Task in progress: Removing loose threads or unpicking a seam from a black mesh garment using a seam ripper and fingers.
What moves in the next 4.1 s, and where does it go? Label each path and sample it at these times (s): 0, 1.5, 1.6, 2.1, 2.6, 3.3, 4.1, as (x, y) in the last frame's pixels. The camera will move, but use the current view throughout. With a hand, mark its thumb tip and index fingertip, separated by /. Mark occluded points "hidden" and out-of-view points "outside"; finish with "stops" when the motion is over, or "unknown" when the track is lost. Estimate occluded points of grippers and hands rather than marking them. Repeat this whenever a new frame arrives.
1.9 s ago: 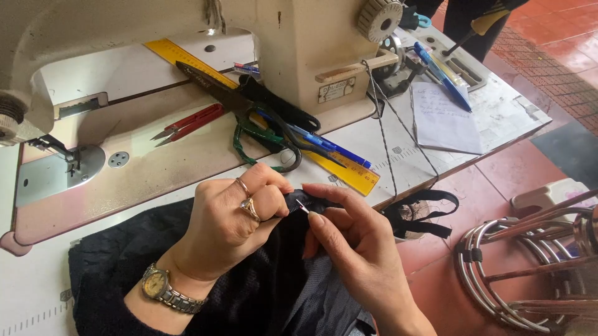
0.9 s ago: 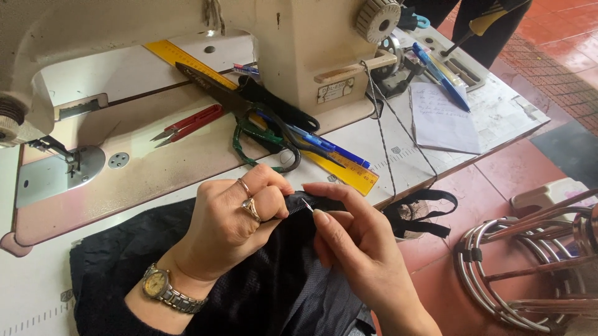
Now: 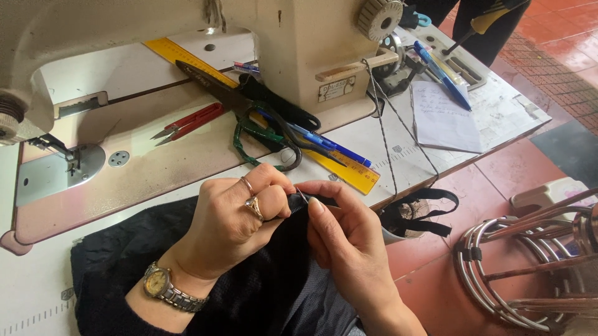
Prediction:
blue-handled seam ripper: (306, 200) (309, 208) (309, 205) (309, 208) (308, 202) (313, 203) (314, 210)

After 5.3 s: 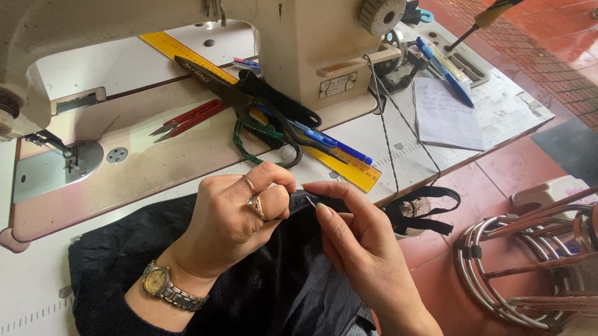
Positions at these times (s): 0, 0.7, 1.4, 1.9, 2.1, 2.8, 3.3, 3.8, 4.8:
blue-handled seam ripper: (314, 206) (329, 202) (334, 207) (365, 193) (385, 184) (369, 192) (445, 193) (429, 211) (366, 206)
left hand: (285, 192)/(275, 212) (286, 192)/(278, 214) (302, 204)/(283, 209) (288, 201)/(281, 207) (286, 201)/(280, 208) (291, 200)/(283, 206) (290, 192)/(286, 203) (309, 191)/(301, 180) (309, 178)/(318, 205)
right hand: (318, 209)/(303, 191) (335, 200)/(312, 184) (295, 216)/(292, 192) (330, 202)/(343, 200) (347, 184)/(359, 188) (333, 199)/(343, 199) (412, 194)/(419, 203) (376, 212)/(370, 192) (332, 202)/(341, 200)

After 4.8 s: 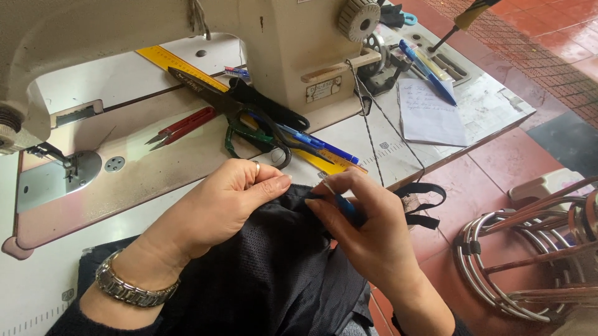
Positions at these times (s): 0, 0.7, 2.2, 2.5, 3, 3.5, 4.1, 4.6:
blue-handled seam ripper: (344, 204) (374, 197) (391, 190) (345, 207) (343, 207) (373, 194) (392, 208) (347, 202)
left hand: (291, 180)/(301, 205) (284, 176)/(288, 203) (270, 171)/(273, 199) (279, 173)/(293, 198) (277, 174)/(278, 201) (265, 169)/(264, 200) (288, 186)/(298, 203) (291, 188)/(304, 208)
right hand: (312, 201)/(320, 199) (343, 192)/(342, 190) (369, 184)/(376, 192) (303, 217)/(308, 193) (317, 206)/(325, 207) (356, 188)/(359, 194) (361, 200)/(354, 205) (305, 203)/(307, 203)

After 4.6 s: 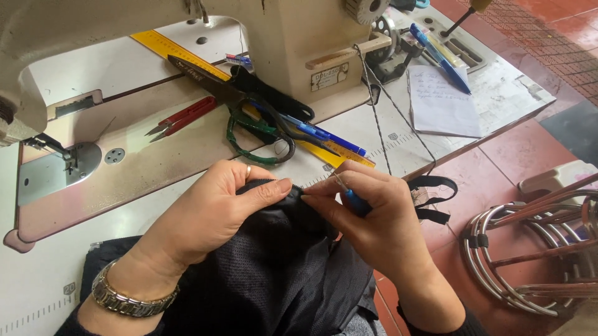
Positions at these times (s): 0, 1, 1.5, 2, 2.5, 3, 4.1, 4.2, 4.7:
black mesh garment: (262, 266) (258, 267) (257, 266) (266, 258) (261, 256) stops
blue-handled seam ripper: (352, 198) (432, 202) (449, 204) (367, 163) (317, 185) (305, 187) stops
left hand: (293, 183)/(307, 203) (275, 176)/(277, 189) (279, 173)/(287, 196) (272, 159)/(280, 180) (279, 160)/(261, 192) (276, 160)/(247, 194) stops
right hand: (307, 199)/(310, 199) (403, 203)/(417, 215) (405, 201)/(415, 220) (333, 157)/(343, 180) (318, 193)/(305, 166) (307, 192)/(301, 167) (307, 193)/(297, 160) stops

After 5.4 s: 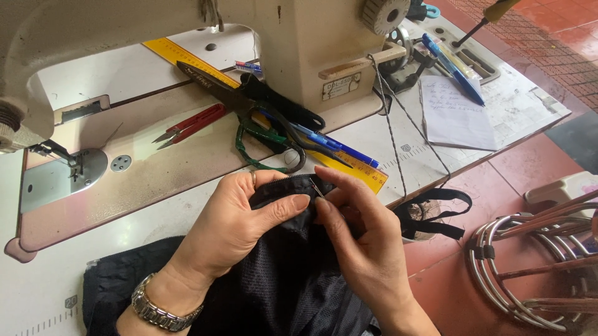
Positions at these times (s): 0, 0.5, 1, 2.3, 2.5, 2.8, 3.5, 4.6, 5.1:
blue-handled seam ripper: (321, 196) (351, 166) (312, 201) (310, 193) (348, 170) (320, 201) (315, 202) (318, 202) (321, 202)
left hand: (308, 199)/(312, 196) (309, 202)/(310, 202) (288, 175)/(279, 203) (294, 179)/(295, 208) (296, 180)/(290, 211) (293, 181)/(302, 200) (294, 182)/(302, 204) (294, 184)/(303, 201) (295, 184)/(306, 199)
right hand: (320, 204)/(316, 170) (357, 168)/(326, 170) (317, 206)/(308, 178) (314, 198)/(303, 176) (353, 174)/(326, 169) (325, 208)/(314, 182) (319, 209)/(307, 184) (323, 208)/(312, 184) (325, 208)/(311, 185)

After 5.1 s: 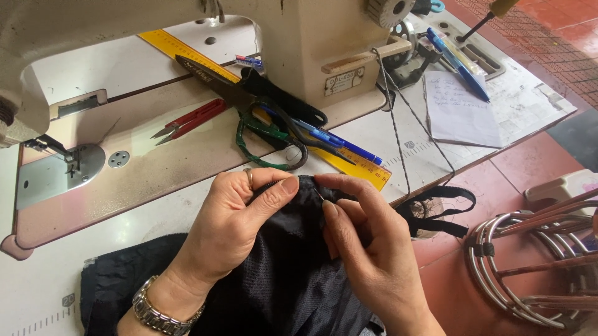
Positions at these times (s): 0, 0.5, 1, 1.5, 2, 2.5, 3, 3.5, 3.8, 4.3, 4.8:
blue-handled seam ripper: (323, 201) (320, 201) (324, 199) (321, 192) (325, 199) (322, 198) (322, 194) (357, 178) (375, 194) (354, 203) (351, 202)
left hand: (297, 182)/(308, 197) (296, 183)/(309, 199) (295, 181)/(307, 198) (299, 185)/(313, 197) (297, 183)/(308, 200) (296, 182)/(308, 199) (299, 185)/(311, 202) (298, 185)/(300, 210) (300, 186)/(308, 209) (300, 184)/(302, 220) (301, 187)/(317, 205)
right hand: (328, 207)/(314, 183) (324, 206)/(312, 185) (328, 205)/(314, 183) (324, 198)/(313, 185) (328, 206)/(320, 184) (326, 204)/(317, 183) (326, 200)/(314, 187) (362, 181)/(336, 186) (338, 186)/(337, 177) (308, 198)/(311, 189) (326, 190)/(330, 198)

